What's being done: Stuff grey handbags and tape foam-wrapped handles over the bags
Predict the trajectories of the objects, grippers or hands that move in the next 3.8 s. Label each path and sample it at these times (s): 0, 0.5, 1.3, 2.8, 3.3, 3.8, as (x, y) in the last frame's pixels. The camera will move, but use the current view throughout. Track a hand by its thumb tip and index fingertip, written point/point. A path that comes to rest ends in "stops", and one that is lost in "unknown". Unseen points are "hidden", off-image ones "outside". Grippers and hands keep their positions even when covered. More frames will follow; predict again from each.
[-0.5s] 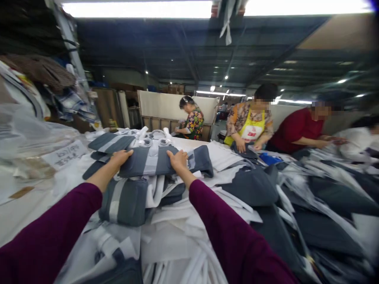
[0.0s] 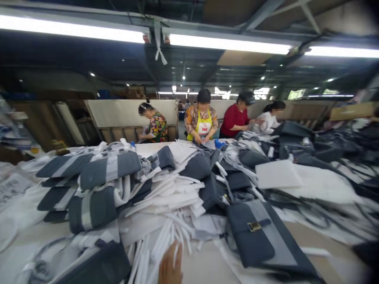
grey handbag with gold buckle: (261, 235) (261, 235) (263, 231) hidden outside outside
left hand: (173, 260)/(181, 241) outside outside unknown

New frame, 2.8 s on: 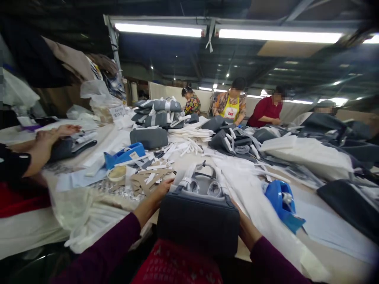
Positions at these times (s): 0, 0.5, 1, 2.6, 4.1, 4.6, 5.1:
grey handbag with gold buckle: hidden (203, 197) (208, 210) (201, 204) (209, 194) (203, 199) (200, 204)

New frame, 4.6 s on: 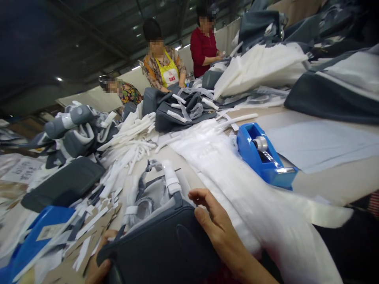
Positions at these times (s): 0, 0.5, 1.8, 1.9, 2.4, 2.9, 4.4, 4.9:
grey handbag with gold buckle: (159, 245) (149, 253) (149, 268) (151, 266) (159, 256) (161, 255) (157, 263) (160, 257)
right hand: (196, 212)/(191, 198) (169, 227)/(185, 179) (166, 220)/(176, 184) (165, 221)/(175, 184) (170, 217)/(176, 183) (163, 198)/(154, 195) (158, 194)/(143, 200) (160, 205)/(156, 206)

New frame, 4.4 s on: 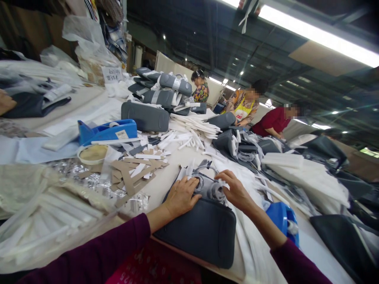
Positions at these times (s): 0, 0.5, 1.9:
left hand: (201, 195)/(201, 181) (201, 194)/(201, 180) (197, 188)/(201, 181)
right hand: (224, 187)/(213, 181) (214, 193)/(213, 191) (204, 195)/(200, 182)

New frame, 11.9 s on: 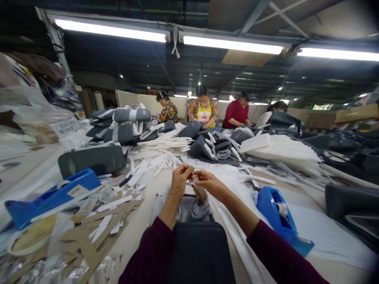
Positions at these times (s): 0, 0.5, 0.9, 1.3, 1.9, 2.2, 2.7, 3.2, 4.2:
brown hang tag with string: (200, 191) (199, 189) (192, 179) (184, 182) (188, 191) (195, 185) (204, 180) hidden hidden
left hand: (194, 168)/(192, 172) (189, 165)/(187, 169) (186, 164)/(183, 167) (183, 163)/(183, 168) (186, 166)/(185, 165) (181, 165)/(177, 160) (182, 166)/(180, 163) (191, 187)/(187, 189) unknown
right hand: (196, 185)/(193, 175) (195, 175)/(199, 177) (196, 170)/(199, 173) (192, 176)/(193, 176) (183, 181)/(179, 171) (186, 172)/(183, 169) (193, 165)/(194, 169) (194, 184)/(195, 185) (190, 180)/(193, 182)

